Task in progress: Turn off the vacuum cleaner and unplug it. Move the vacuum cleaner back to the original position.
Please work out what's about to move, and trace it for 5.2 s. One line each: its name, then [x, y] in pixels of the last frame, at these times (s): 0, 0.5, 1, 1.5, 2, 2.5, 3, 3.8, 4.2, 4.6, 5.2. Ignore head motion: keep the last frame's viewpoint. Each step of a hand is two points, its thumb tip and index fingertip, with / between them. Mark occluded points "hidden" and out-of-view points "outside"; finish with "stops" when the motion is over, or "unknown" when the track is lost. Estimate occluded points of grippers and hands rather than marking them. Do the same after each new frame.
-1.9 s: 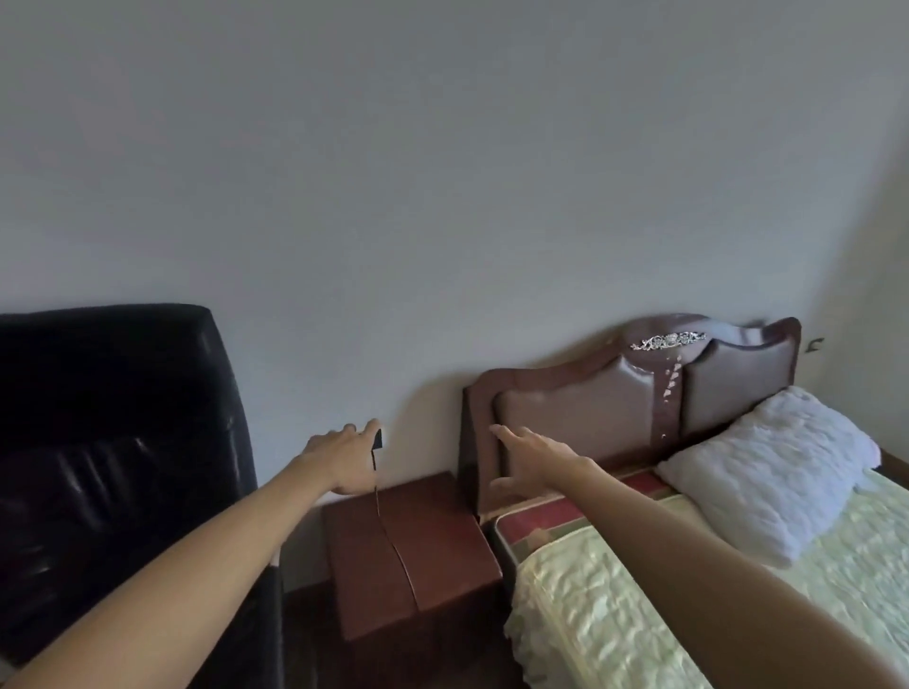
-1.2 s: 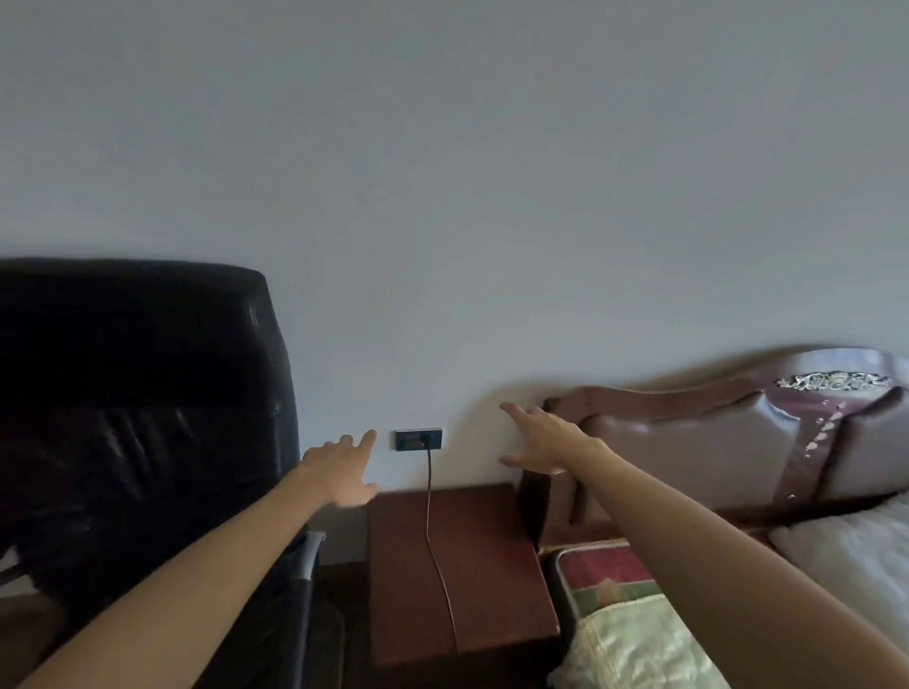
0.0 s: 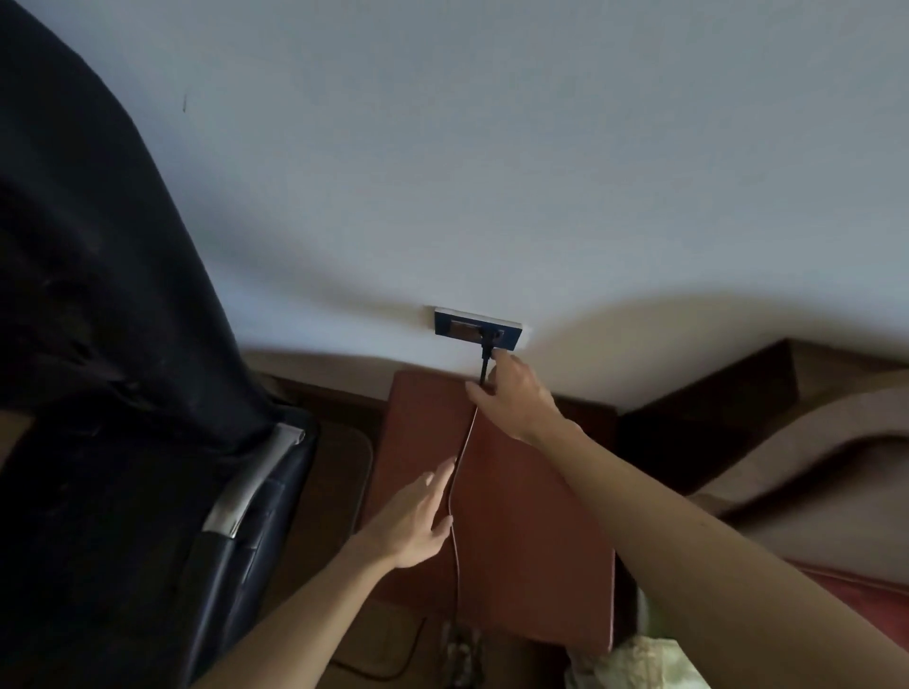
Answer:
black power plug with cord: [489, 338] [487, 337] [488, 340] [487, 341] [481, 353] [461, 423] [394, 524] hidden hidden hidden hidden
left hand: [455, 512]/[453, 449] [457, 518]/[465, 480] [463, 527]/[468, 486] [465, 533]/[468, 490] [453, 549]/[467, 506] [416, 629]/[433, 580] outside outside unknown
right hand: [468, 381]/[490, 361] [484, 347]/[494, 352] [477, 340]/[488, 354] [479, 344]/[492, 359] [469, 358]/[478, 371] [457, 418]/[468, 438] [393, 504]/[409, 534] unknown

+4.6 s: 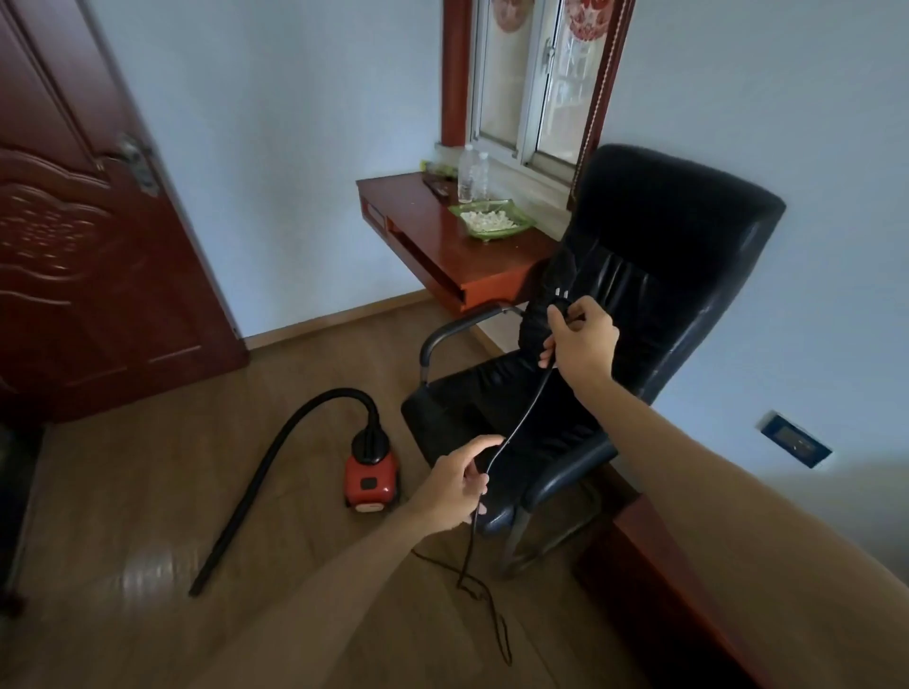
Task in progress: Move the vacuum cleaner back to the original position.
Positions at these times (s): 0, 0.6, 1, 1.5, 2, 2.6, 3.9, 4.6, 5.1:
black power plug with cord: [560, 307] [385, 243] [337, 244] [345, 237] [352, 253] [341, 284] [372, 402] [368, 415] [370, 420]
left hand: [484, 474]/[502, 439] [340, 413]/[355, 380] [307, 398]/[314, 367] [315, 349]/[323, 328] [332, 352]/[338, 333] [325, 348]/[336, 348] [361, 457]/[366, 457] [365, 463]/[367, 468] [367, 462]/[370, 471]
right hand: [555, 311]/[564, 326] [381, 247]/[390, 260] [334, 248]/[345, 260] [342, 239]/[349, 250] [349, 255]/[352, 262] [339, 286]/[343, 291] [370, 402]/[372, 406] [365, 416]/[370, 418] [365, 420]/[369, 423]

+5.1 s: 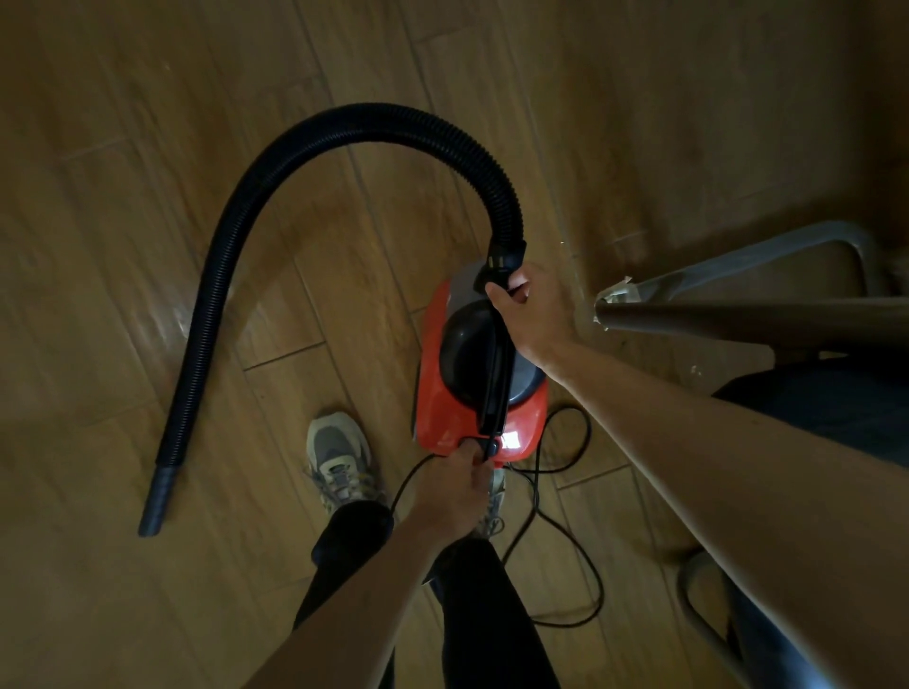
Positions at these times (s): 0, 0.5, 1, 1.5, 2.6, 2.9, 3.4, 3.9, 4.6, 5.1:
black power plug with cord: [504, 284] [517, 328] [507, 325] [506, 326] [506, 328] [474, 336] [334, 376] hidden hidden hidden
red canister vacuum cleaner: [483, 367] [478, 368] [488, 371] [493, 377] [490, 370] [491, 375] [463, 378] outside hidden hidden
black ribbed vacuum hose: [261, 176] [261, 176] [261, 176] [261, 176] [254, 153] [153, 186] outside hidden hidden hidden
left hand: [494, 457]/[496, 464] [486, 456]/[479, 468] [439, 451]/[423, 439] [282, 288]/[247, 260] [194, 291]/[173, 258] [105, 362]/[64, 324] outside unknown
right hand: [489, 284]/[500, 294] [482, 333]/[522, 323] [496, 319]/[518, 325] [494, 319]/[511, 322] [491, 321]/[512, 325] [456, 330]/[477, 331] [279, 373]/[324, 360] unknown

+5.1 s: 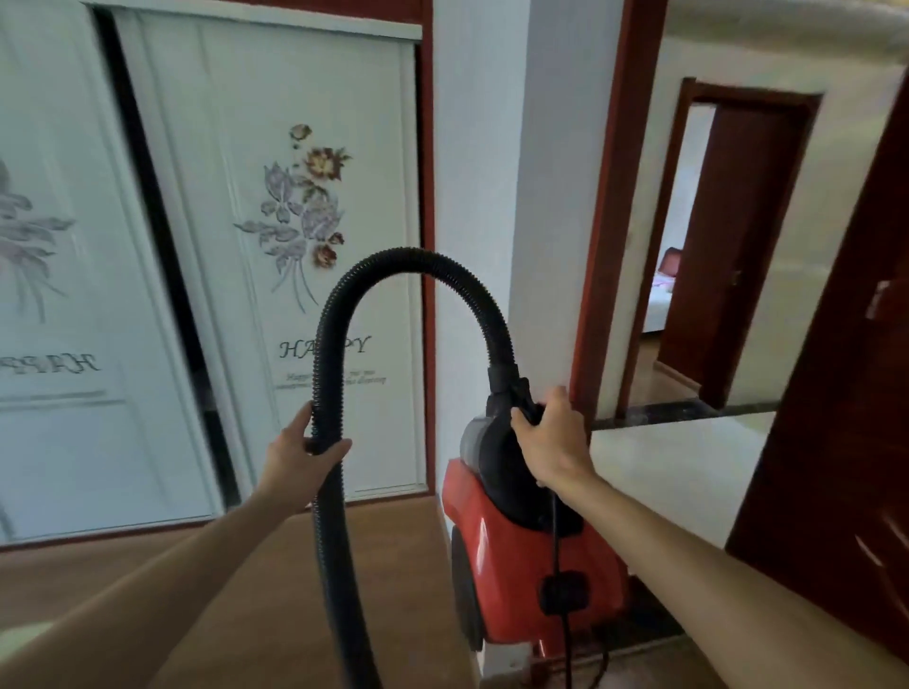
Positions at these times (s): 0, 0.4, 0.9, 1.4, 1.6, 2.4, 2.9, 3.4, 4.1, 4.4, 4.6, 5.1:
black power plug with cord: [531, 411] [336, 370] [192, 342] [157, 317] [148, 312] [34, 293] outside outside outside outside outside outside
red canister vacuum cleaner: [528, 537] [353, 479] [205, 426] [171, 379] [163, 368] [66, 336] outside outside outside outside outside outside
black ribbed vacuum hose: [334, 324] [84, 341] outside outside outside outside outside outside outside outside outside outside
left hand: [349, 442]/[327, 403] [132, 448]/[111, 421] [5, 420]/outside [6, 379]/outside [7, 353]/outside outside outside outside outside outside outside outside
right hand: [515, 405]/[538, 408] [322, 372]/[343, 369] [180, 343]/[198, 342] [142, 314]/[160, 316] [134, 310]/[150, 312] [21, 293]/[39, 294] outside outside outside outside outside outside

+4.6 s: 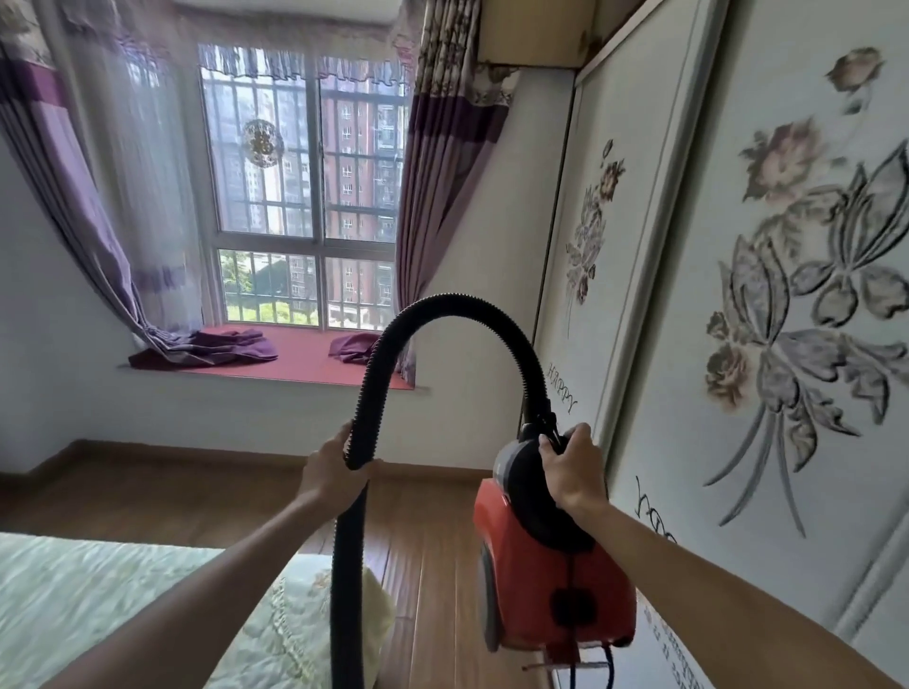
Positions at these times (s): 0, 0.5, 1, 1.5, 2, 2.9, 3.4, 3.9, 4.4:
black power plug with cord: [555, 442] [543, 383] [527, 358] [512, 347] [504, 371] [499, 434] [497, 458] [497, 468] [495, 472]
red canister vacuum cleaner: [554, 550] [543, 440] [522, 394] [503, 367] [499, 383] [494, 439] [489, 466] [489, 477] [487, 481]
black ribbed vacuum hose: [379, 368] [421, 334] [432, 322] [437, 317] [442, 345] [449, 412] [452, 438] [453, 446] [451, 453]
left hand: [379, 460]/[357, 415] [429, 387]/[410, 361] [435, 363]/[424, 345] [438, 349]/[429, 334] [445, 367]/[438, 357] [449, 436]/[446, 429] [451, 462]/[447, 454] [451, 472]/[447, 463] [451, 479]/[445, 471]
right hand: [542, 434]/[563, 442] [534, 379]/[549, 386] [519, 354]/[531, 361] [506, 344]/[514, 348] [500, 367]/[507, 371] [495, 430]/[500, 433] [492, 455]/[497, 458] [493, 464]/[498, 468] [492, 469]/[496, 471]

